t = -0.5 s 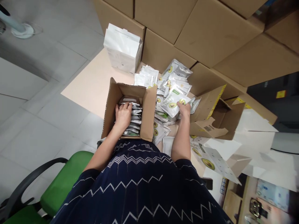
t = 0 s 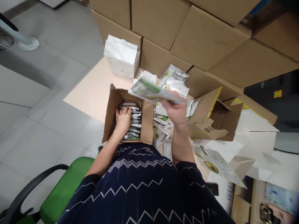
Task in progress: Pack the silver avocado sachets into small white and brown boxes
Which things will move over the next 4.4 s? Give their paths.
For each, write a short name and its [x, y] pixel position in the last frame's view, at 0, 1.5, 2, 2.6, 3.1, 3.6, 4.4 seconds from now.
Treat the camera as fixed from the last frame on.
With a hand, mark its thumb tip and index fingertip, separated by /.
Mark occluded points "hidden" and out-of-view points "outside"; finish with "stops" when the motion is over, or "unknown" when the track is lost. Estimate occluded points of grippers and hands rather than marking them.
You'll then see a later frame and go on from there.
silver avocado sachet: [154, 93] [128, 99] [128, 99] hidden hidden hidden hidden
silver avocado sachet: hidden [172, 99] [169, 103] [176, 91] [133, 97] [130, 104] [129, 102]
left hand: [128, 114]/[132, 108] [126, 113]/[131, 101] [126, 113]/[131, 101] [127, 112]/[129, 98] [128, 112]/[131, 103] [130, 114]/[131, 107] [111, 140]/[108, 144]
right hand: [161, 98]/[158, 93] [174, 98]/[182, 92] [172, 100]/[182, 95] [183, 95]/[183, 97] [143, 100]/[134, 98] [131, 103]/[133, 102] [136, 89]/[139, 85]

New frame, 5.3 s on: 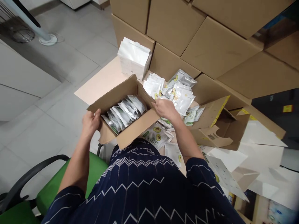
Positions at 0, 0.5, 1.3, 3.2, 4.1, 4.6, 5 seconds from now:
plain brown cardboard box: [124, 113] [126, 110] [127, 110] hidden [118, 71] stops
brown cardboard box with yellow tape: [221, 126] [221, 126] [221, 126] [221, 126] [221, 126] [221, 126] [223, 119]
left hand: [100, 110]/[100, 112] [102, 99]/[96, 94] [104, 115]/[107, 113] unknown
right hand: [153, 102]/[153, 102] [148, 111]/[144, 106] [148, 104]/[150, 105] [141, 113]/[140, 112] [155, 128]/[155, 128] [213, 136]/[223, 131] [211, 131]/[211, 129]

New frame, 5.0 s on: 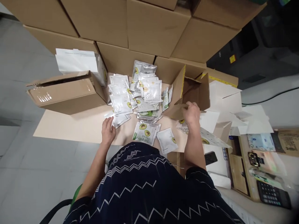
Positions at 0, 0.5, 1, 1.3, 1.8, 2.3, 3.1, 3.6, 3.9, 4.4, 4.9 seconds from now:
brown cardboard box with yellow tape: [189, 93] [162, 105] [112, 127] [101, 138] [111, 134] [110, 130] [100, 126] [105, 113] [105, 128] [110, 122] [107, 124]
silver avocado sachet: [167, 141] [167, 141] [167, 141] [167, 141] [167, 141] [167, 141] [163, 138] [124, 110] [100, 157] [121, 146] [116, 150]
left hand: [112, 126]/[113, 117] [100, 126]/[99, 119] unknown

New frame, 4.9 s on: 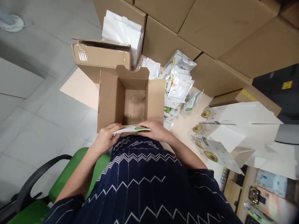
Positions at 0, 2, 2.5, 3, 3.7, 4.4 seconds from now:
brown cardboard box with yellow tape: [133, 101] [129, 106] [130, 105] [129, 105] [126, 105] [126, 108]
silver avocado sachet: hidden hidden [126, 119] [130, 125] stops
silver avocado sachet: [167, 131] [167, 131] [167, 131] [167, 131] [177, 117] [187, 104]
left hand: [122, 130]/[125, 128] [126, 135]/[132, 133] [129, 135]/[132, 134] [128, 134]/[128, 125] [127, 134]/[129, 130] [126, 133]/[130, 131]

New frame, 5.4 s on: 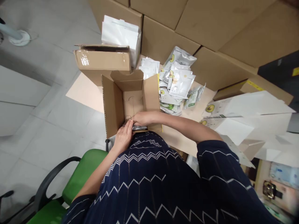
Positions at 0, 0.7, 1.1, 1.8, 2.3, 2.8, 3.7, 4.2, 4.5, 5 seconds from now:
brown cardboard box with yellow tape: [132, 105] [122, 103] [133, 115] [145, 125] [149, 128] [152, 119] [151, 121] [149, 120] [149, 120] [150, 115]
silver avocado sachet: [137, 124] [135, 121] [144, 130] [154, 138] [158, 137] [159, 138] hidden hidden hidden hidden
silver avocado sachet: [192, 98] [192, 98] [192, 98] [201, 95] [189, 113] [158, 130] [153, 135] [153, 132] stops
silver avocado sachet: [200, 93] [200, 93] [200, 93] [200, 93] [200, 93] [200, 93] [200, 93] [194, 96] [208, 96] [166, 129]
left hand: [133, 132]/[133, 122] [129, 131]/[131, 127] [138, 142]/[142, 137] [150, 151]/[152, 144] [153, 148]/[155, 142] [158, 149]/[159, 143] [155, 147]/[155, 135] [154, 147]/[158, 139] stops
right hand: [134, 124]/[133, 125] [178, 121]/[176, 121] [195, 103]/[202, 101] [208, 98]/[205, 95] [223, 120]/[208, 113] [176, 127]/[170, 128] [164, 137]/[162, 138] [193, 101]/[200, 97] [213, 104]/[206, 103] [185, 132]/[180, 133]

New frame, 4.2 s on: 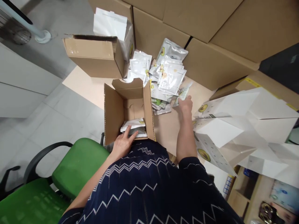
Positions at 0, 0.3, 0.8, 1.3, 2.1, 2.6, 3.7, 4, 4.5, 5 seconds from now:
silver avocado sachet: [184, 93] [192, 92] [124, 114] [132, 126] [133, 124] [134, 121] [134, 121] [134, 121] [134, 121] hidden
green fruit-print sachet: hidden hidden hidden hidden [164, 104] [164, 104] [164, 104] [164, 106] [200, 116] [136, 125]
silver sachet with white label: [163, 110] [163, 110] [163, 110] [163, 110] [163, 110] [163, 110] [169, 116] stops
right hand: [180, 98]/[189, 94] [194, 99]/[190, 99] [141, 118]/[138, 120] [129, 124]/[122, 121] [139, 127]/[137, 127] [175, 103]/[174, 102] [164, 104]/[163, 106] [163, 105]/[164, 106] [186, 117]/[188, 114] [136, 116]/[133, 119]

